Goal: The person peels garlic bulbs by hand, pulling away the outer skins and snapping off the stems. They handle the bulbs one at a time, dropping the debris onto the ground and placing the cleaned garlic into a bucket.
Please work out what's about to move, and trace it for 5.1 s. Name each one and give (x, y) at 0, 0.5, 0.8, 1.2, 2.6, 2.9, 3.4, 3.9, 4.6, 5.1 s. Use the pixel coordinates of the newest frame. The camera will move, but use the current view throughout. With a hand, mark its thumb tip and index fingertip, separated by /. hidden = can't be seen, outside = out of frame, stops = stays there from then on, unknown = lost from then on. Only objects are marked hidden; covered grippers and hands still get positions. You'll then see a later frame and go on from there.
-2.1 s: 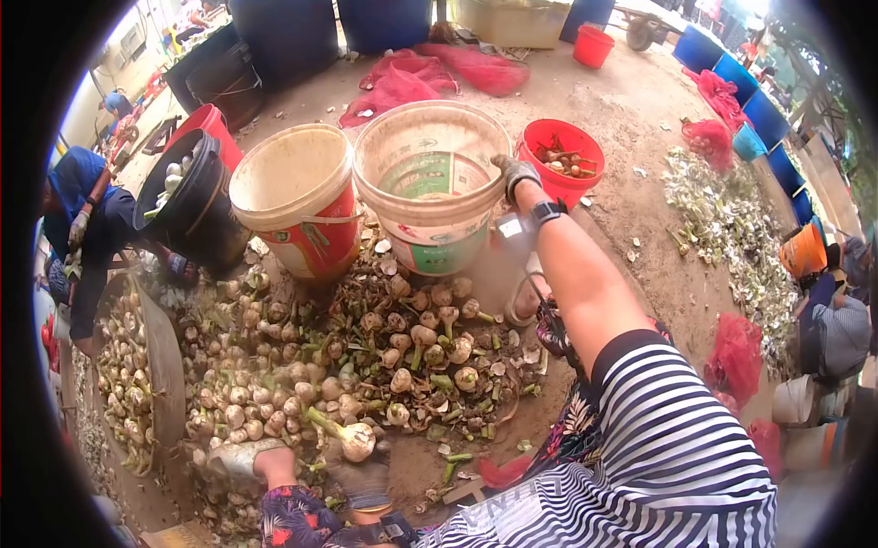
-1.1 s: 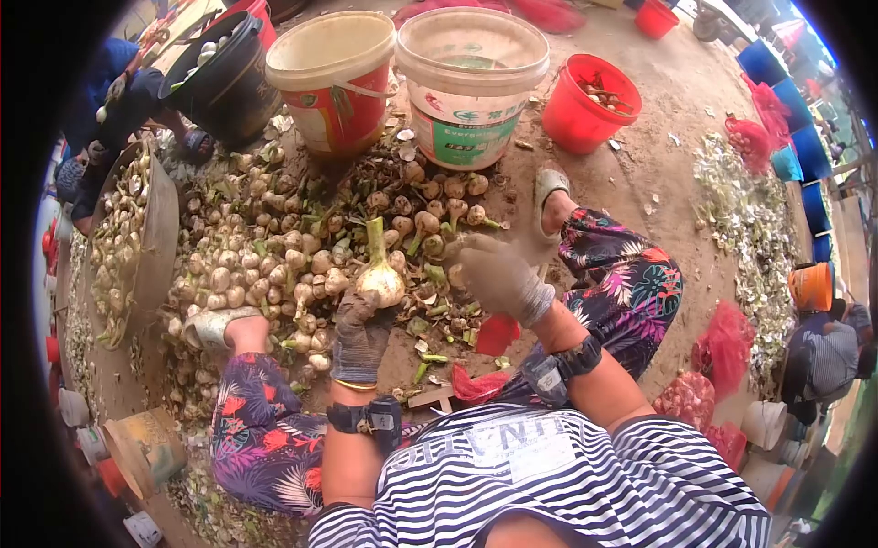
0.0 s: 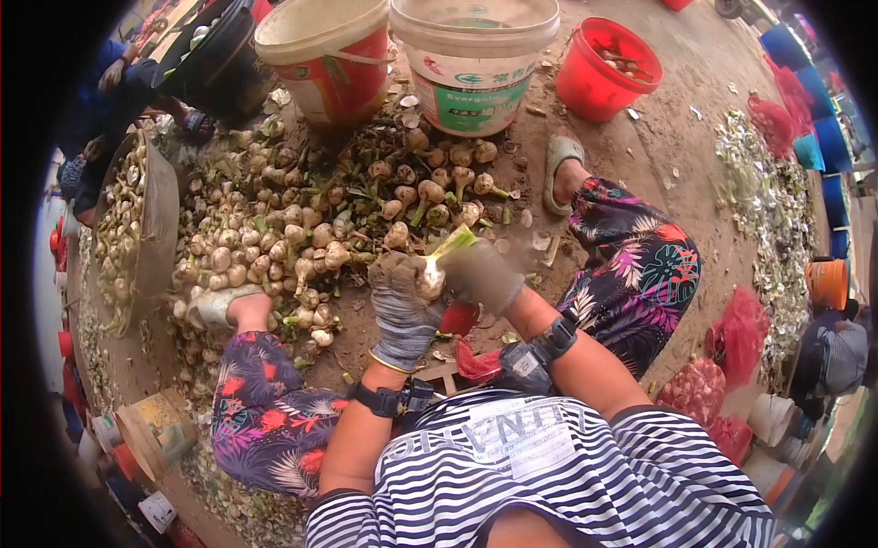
garlic bulb with long stem: (427, 277) (420, 282) (410, 298) (406, 290) hidden hidden hidden hidden hidden hidden
garlic bulb: hidden hidden hidden hidden (423, 264) (427, 263) (424, 260) (421, 282) (422, 273) (399, 264)
left hand: (436, 283)/(419, 262) (421, 281)/(423, 267) (393, 277)/(410, 270) (375, 277)/(393, 251) (431, 277)/(418, 242) (437, 281)/(422, 249) (389, 248)/(424, 260) (407, 257)/(425, 252) (407, 259)/(410, 250) (372, 251)/(398, 239)
right hand: (445, 276)/(445, 273) (436, 284)/(429, 278) (452, 282)/(455, 285) (480, 319)/(481, 309) (437, 264)/(440, 262) (446, 254)/(444, 248) (444, 267)/(435, 262) (467, 269)/(471, 260) (437, 274)/(442, 270) (432, 293)/(427, 291)

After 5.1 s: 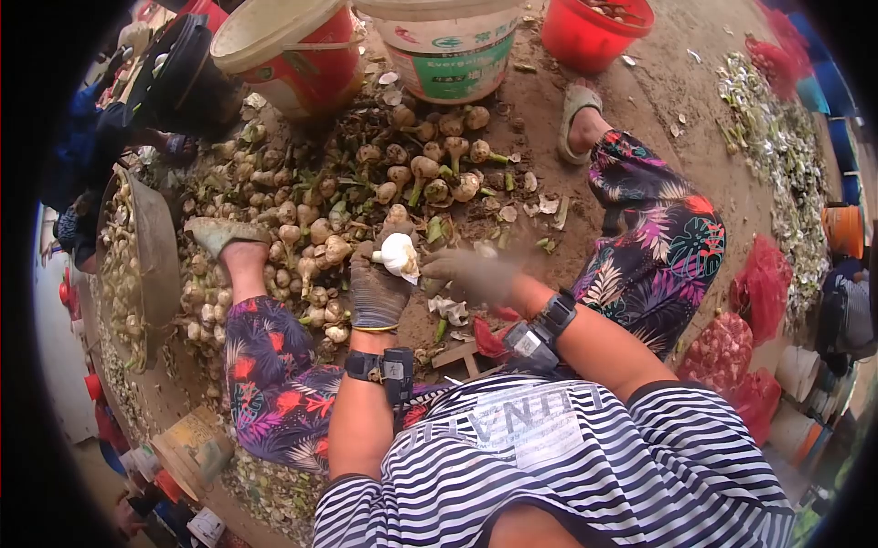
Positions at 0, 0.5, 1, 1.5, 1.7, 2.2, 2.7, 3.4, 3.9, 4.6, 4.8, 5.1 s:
garlic bulb: (398, 253) (372, 124) hidden hidden hidden hidden hidden hidden hidden hidden hidden hidden
garlic bulb: hidden hidden (414, 218) (422, 224) (428, 223) (386, 222) (420, 256) (420, 262) (427, 246) (394, 253) (399, 242) (369, 211)
left hand: (367, 244)/(393, 226) (312, 119)/(372, 108) (444, 238)/(418, 203) (431, 231)/(414, 209) (436, 235)/(415, 207) (409, 237)/(381, 194) (432, 268)/(419, 226) (432, 268)/(423, 240) (424, 247)/(426, 231) (377, 232)/(381, 208) (372, 220)/(393, 195) (339, 189)/(373, 177)
right hand: (436, 280)/(432, 278) (477, 221)/(479, 189) (446, 215)/(445, 212) (458, 232)/(444, 228) (441, 229)/(449, 222) (455, 245)/(456, 238) (441, 255)/(437, 246) (456, 249)/(450, 249) (438, 266)/(431, 260) (436, 251)/(437, 218) (483, 251)/(478, 242) (475, 272)/(476, 262)

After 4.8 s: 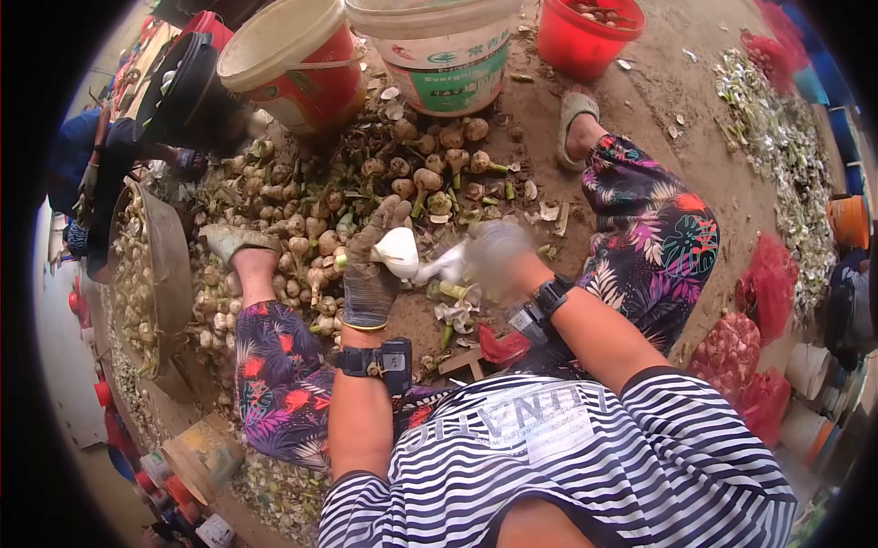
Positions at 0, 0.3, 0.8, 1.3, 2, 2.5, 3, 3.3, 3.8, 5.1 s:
garlic bulb: (398, 251) (370, 222) hidden hidden hidden hidden hidden hidden hidden hidden
garlic bulb: hidden hidden (397, 171) (408, 243) (439, 262) (404, 238) (425, 267) (407, 264) (389, 254) hidden
left hand: (372, 230)/(392, 206) (342, 202)/(373, 190) (408, 180)/(409, 164) (426, 246)/(415, 222) (442, 271)/(438, 232) (430, 254)/(424, 246) (426, 252)/(422, 227) (386, 246)/(401, 226) (362, 235)/(378, 225) (419, 263)/(401, 233)
right hand: (481, 258)/(476, 249) (474, 279)/(476, 269) (468, 170)/(476, 173) (431, 241)/(431, 236) (454, 254)/(447, 247) (461, 250)/(454, 244) (486, 228)/(484, 228) (438, 260)/(421, 226) (480, 278)/(470, 268) (439, 258)/(431, 249)

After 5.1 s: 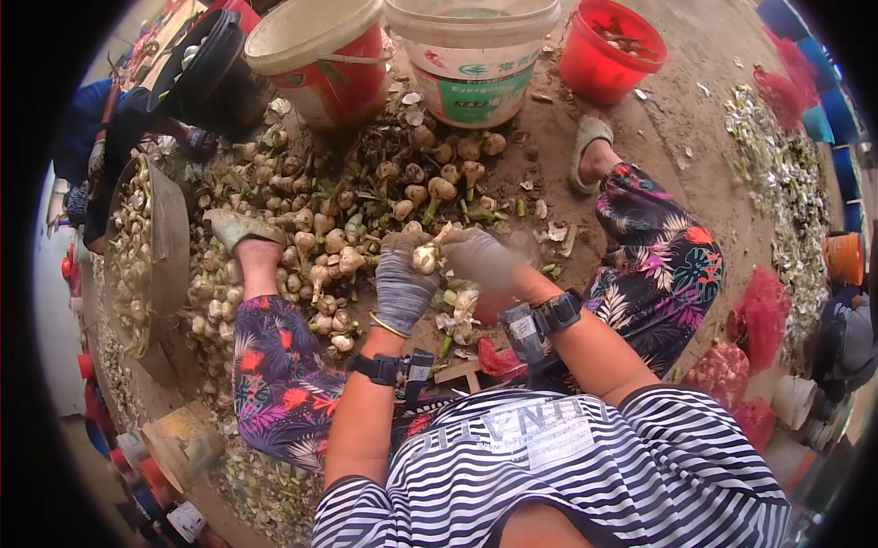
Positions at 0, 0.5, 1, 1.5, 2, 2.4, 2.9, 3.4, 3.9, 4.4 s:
garlic bulb: (425, 258) (432, 254) (419, 249) (429, 250) (442, 229) (462, 222) outside hidden hidden hidden
garlic bulb: hidden hidden hidden hidden hidden hidden hidden (496, 147) (471, 247) (460, 257)
left hand: (433, 271)/(419, 239) (430, 250)/(438, 237) (398, 233)/(413, 223) (411, 239)/(413, 229) (416, 209)/(433, 196) (418, 201)/(462, 190) (394, 69)/(405, 73) (491, 153)/(486, 133) (476, 267)/(481, 222) (486, 283)/(473, 222)
right hand: (456, 267)/(448, 258) (454, 238)/(448, 236) (464, 249)/(457, 245) (451, 243)/(455, 226) (471, 199)/(468, 184) (586, 328)/(585, 313) (506, 265)/(507, 260) (522, 227)/(521, 223) (489, 235)/(488, 231) (498, 266)/(482, 245)

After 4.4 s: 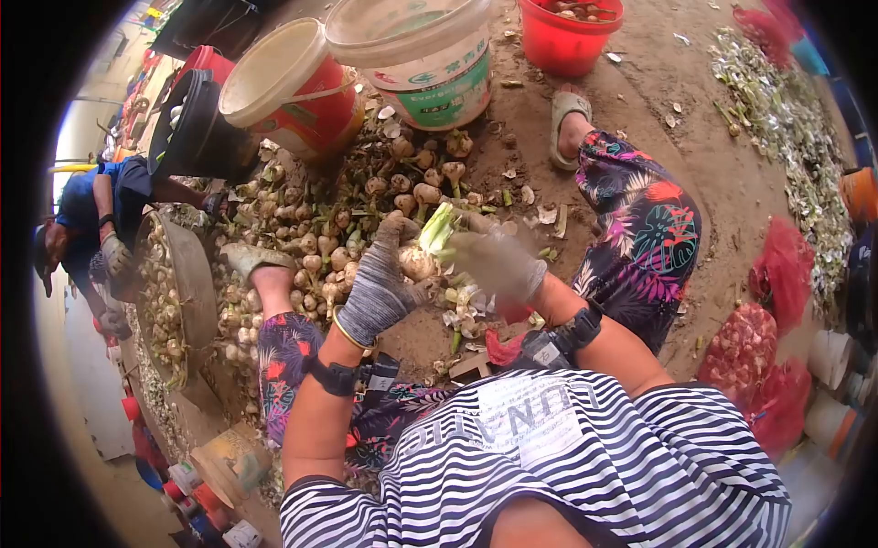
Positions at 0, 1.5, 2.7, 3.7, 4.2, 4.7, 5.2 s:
garlic bulb: (418, 262) (402, 252) hidden hidden hidden hidden hidden
garlic bulb: hidden hidden (434, 239) (431, 260) (404, 231) hidden hidden
garlic bulb: hidden hidden hidden hidden hidden (453, 147) (472, 197)
left hand: (443, 283)/(420, 229) (370, 234)/(394, 226) (443, 248)/(428, 217) (424, 239)/(434, 233) (368, 195)/(404, 186) (464, 156)/(449, 135) (473, 214)/(475, 177)
right hand: (460, 263)/(442, 246) (465, 275)/(454, 262) (456, 249)/(453, 239) (476, 269)/(471, 258) (446, 284)/(435, 274) (467, 244)/(464, 240) (485, 197)/(493, 200)

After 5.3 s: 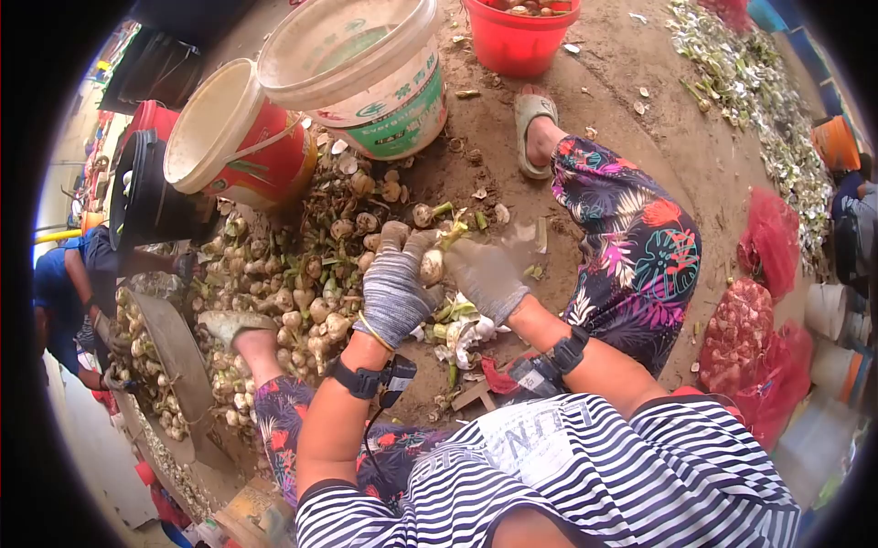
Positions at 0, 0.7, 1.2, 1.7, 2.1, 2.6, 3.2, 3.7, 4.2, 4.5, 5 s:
garlic bulb: (431, 266) (423, 315) (423, 318) (358, 329) (213, 152) hidden hidden hidden hidden hidden hidden
garlic bulb: hidden (394, 241) (394, 241) (394, 241) (394, 241) (388, 222) (406, 329) (435, 319) (426, 330) (357, 331) (211, 117)
left hand: (440, 280)/(430, 237) (408, 312)/(421, 290) (437, 308)/(423, 290) (327, 311)/(357, 292) (252, 202)/(281, 178) (398, 232)/(390, 218) (423, 343)/(390, 307) (407, 320)/(428, 299) (399, 306)/(412, 288) (321, 317)/(344, 280) (229, 189)/(273, 155)
right hand: (449, 259)/(456, 258) (457, 309)/(450, 302) (449, 339)/(443, 333) (484, 341)/(484, 335) (478, 348)/(483, 337) (454, 300)/(463, 298) (454, 329)/(442, 317) (463, 317)/(452, 307) (464, 337)/(465, 332) (511, 270)/(518, 278) (489, 325)/(494, 321)

